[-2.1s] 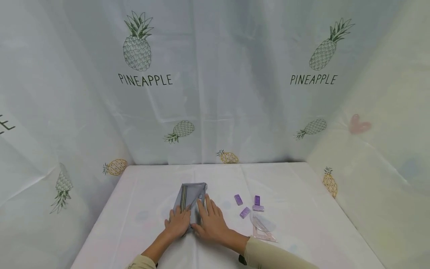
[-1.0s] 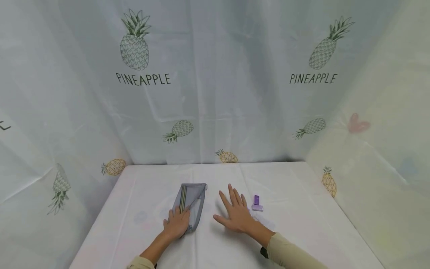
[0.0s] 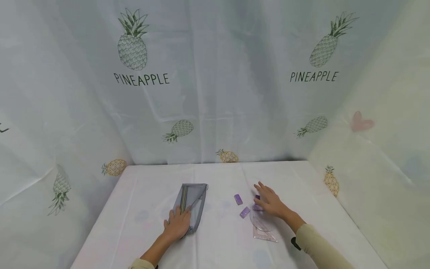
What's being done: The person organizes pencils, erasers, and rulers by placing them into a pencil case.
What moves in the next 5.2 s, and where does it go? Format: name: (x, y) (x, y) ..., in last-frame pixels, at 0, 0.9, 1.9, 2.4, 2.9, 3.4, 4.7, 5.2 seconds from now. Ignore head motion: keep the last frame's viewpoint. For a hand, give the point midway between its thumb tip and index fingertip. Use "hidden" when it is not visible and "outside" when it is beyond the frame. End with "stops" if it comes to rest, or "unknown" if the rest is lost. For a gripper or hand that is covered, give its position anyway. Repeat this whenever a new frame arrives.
purple eraser: (257, 198) (257, 201) (259, 196) (248, 195) (235, 198) (215, 206) (192, 219) (191, 224)
right hand: (258, 194) (261, 204) (262, 201) (251, 200) (237, 203) (217, 211) (190, 227) (200, 208)

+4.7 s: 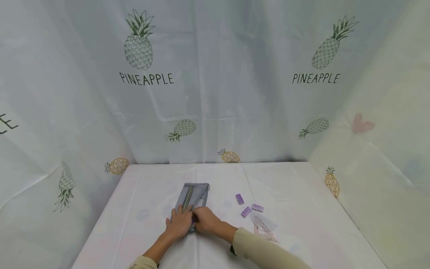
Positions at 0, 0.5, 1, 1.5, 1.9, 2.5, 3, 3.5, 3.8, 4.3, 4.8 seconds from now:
right hand: (192, 226) (203, 207) (205, 212) (214, 206) (230, 202) (252, 199) (258, 207) (261, 211) (262, 211) (264, 211) (255, 207)

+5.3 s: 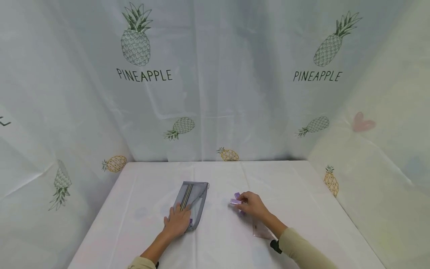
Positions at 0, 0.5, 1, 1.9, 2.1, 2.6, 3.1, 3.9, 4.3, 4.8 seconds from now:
light purple eraser: (236, 203) (217, 204) (202, 209) (192, 215) (193, 217) hidden hidden hidden hidden hidden
right hand: (238, 207) (220, 210) (205, 214) (192, 218) (196, 213) (203, 205) (207, 203) (219, 198) (232, 195) (241, 201)

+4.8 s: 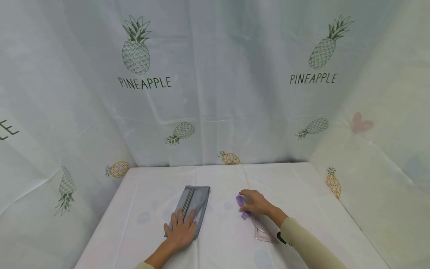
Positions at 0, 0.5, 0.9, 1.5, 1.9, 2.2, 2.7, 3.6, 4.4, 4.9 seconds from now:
purple eraser: (240, 201) (241, 201) (242, 200) (238, 200) (229, 200) (222, 203) (208, 211) (195, 213) (192, 211) (190, 210)
right hand: (242, 203) (241, 204) (243, 203) (238, 202) (229, 204) (222, 207) (206, 214) (193, 218) (198, 210) (201, 207)

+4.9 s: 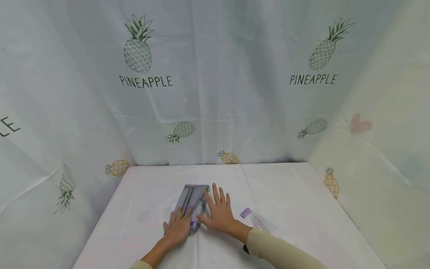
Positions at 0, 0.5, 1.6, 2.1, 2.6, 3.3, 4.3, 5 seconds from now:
purple eraser: (246, 213) (246, 213) (246, 213) (246, 213) (246, 212) (242, 211) (211, 208) (197, 211)
right hand: (201, 205) (207, 208) (237, 204) (247, 213) (246, 216) (243, 215) (211, 213) (197, 215)

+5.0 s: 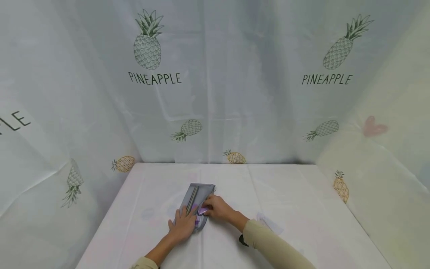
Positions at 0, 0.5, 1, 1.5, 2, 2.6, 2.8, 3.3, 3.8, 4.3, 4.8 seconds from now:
right hand: (203, 214) (205, 213) (205, 213) (212, 208) (214, 213) (233, 210) (243, 207) (260, 208) (262, 219) (266, 234) (264, 235)

